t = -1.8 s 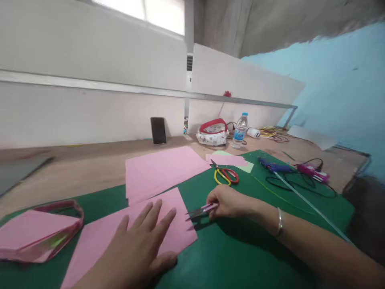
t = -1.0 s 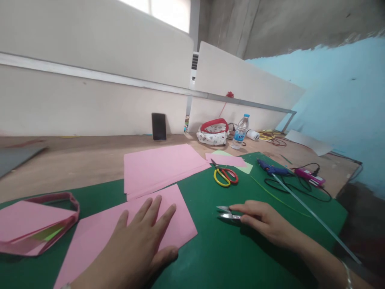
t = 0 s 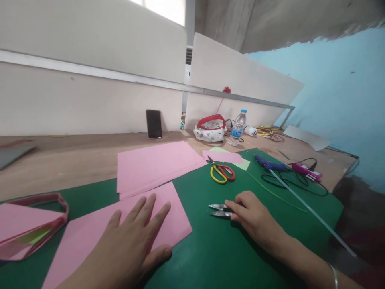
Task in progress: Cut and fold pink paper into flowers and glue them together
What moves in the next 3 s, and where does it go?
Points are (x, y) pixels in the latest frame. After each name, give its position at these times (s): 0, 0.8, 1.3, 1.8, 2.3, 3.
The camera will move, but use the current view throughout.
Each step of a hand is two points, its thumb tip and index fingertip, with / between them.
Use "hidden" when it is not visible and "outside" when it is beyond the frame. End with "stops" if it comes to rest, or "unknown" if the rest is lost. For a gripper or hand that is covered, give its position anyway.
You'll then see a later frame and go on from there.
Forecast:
pink-handled thread snips: (224, 210) (226, 202) (203, 215) hidden hidden (192, 206)
pink paper sheet: (122, 234) (122, 234) (122, 234) (122, 234) (122, 234) (145, 248)
left hand: (169, 243)/(169, 207) (168, 242)/(169, 207) (170, 245)/(169, 207) (170, 242)/(170, 206) (148, 222)/(151, 202) (133, 228)/(131, 216)
right hand: (235, 212)/(226, 207) (231, 207)/(226, 200) (212, 215)/(214, 217) unknown

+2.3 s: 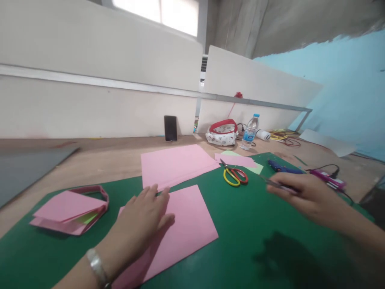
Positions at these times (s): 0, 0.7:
pink paper sheet: (165, 229) (167, 238)
left hand: (170, 215)/(171, 198) (157, 219)/(156, 208)

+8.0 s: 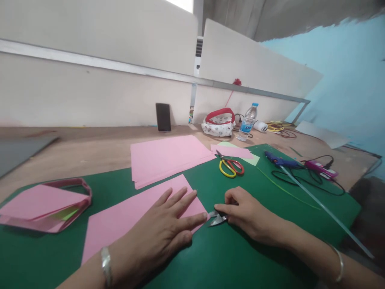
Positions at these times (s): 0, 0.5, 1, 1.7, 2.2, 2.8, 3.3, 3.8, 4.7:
pink-handled thread snips: (220, 217) (217, 217) (219, 218) (218, 218) (214, 219) (216, 221) (212, 223) (213, 225) (211, 227)
right hand: (228, 217)/(214, 211) (225, 217)/(214, 220) (226, 222)/(216, 224) (223, 220)/(218, 218) (223, 223)/(211, 228) (222, 225)/(218, 218) (220, 228)/(211, 226) (216, 229)/(219, 222) (215, 225)/(219, 221)

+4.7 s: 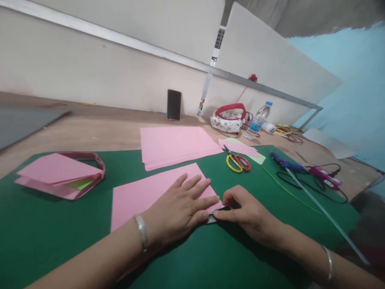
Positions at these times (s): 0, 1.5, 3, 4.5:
pink-handled thread snips: (217, 215) (221, 214) (217, 218) (206, 229)
pink paper sheet: (164, 205) (170, 203) (171, 205) (173, 206)
left hand: (212, 215)/(221, 200) (195, 228)/(209, 207) stops
right hand: (221, 214)/(225, 211) (232, 219)/(219, 222) (220, 218)/(230, 222) (209, 230)/(220, 233)

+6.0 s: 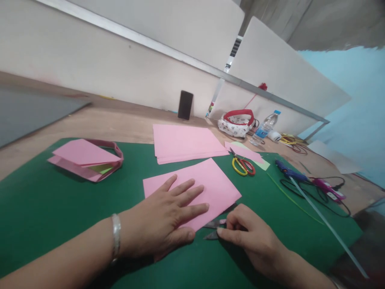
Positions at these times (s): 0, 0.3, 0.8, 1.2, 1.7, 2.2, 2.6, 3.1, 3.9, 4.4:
pink-handled thread snips: (218, 230) (212, 229) (212, 235) (202, 238) (200, 241) (195, 246) (190, 251) (179, 257) (265, 192) (265, 192)
left hand: (199, 239)/(211, 208) (199, 236)/(212, 208) (200, 234)/(214, 210) (197, 225)/(213, 209) unknown
right hand: (221, 229)/(234, 237) (215, 231)/(226, 238) (212, 237)/(224, 246) (206, 243)/(218, 247) (201, 245)/(215, 252) (195, 248)/(211, 257) (189, 257)/(204, 262) (178, 264)/(195, 269) (246, 204)/(234, 199) (247, 223)/(238, 205)

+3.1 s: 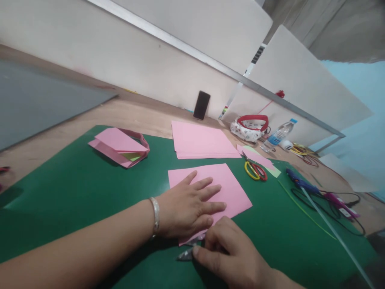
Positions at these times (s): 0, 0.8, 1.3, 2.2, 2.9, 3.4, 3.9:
pink-handled thread snips: (194, 248) (278, 198) stops
pink paper sheet: (208, 200) (205, 202) (204, 196) (198, 198) (204, 202) (210, 194) (209, 188)
right hand: (198, 253)/(212, 260) (262, 207)/(248, 201) (260, 226)/(251, 207) (221, 187)/(213, 174) (224, 178)/(226, 170) (241, 163)/(240, 169) (237, 164)/(238, 170)

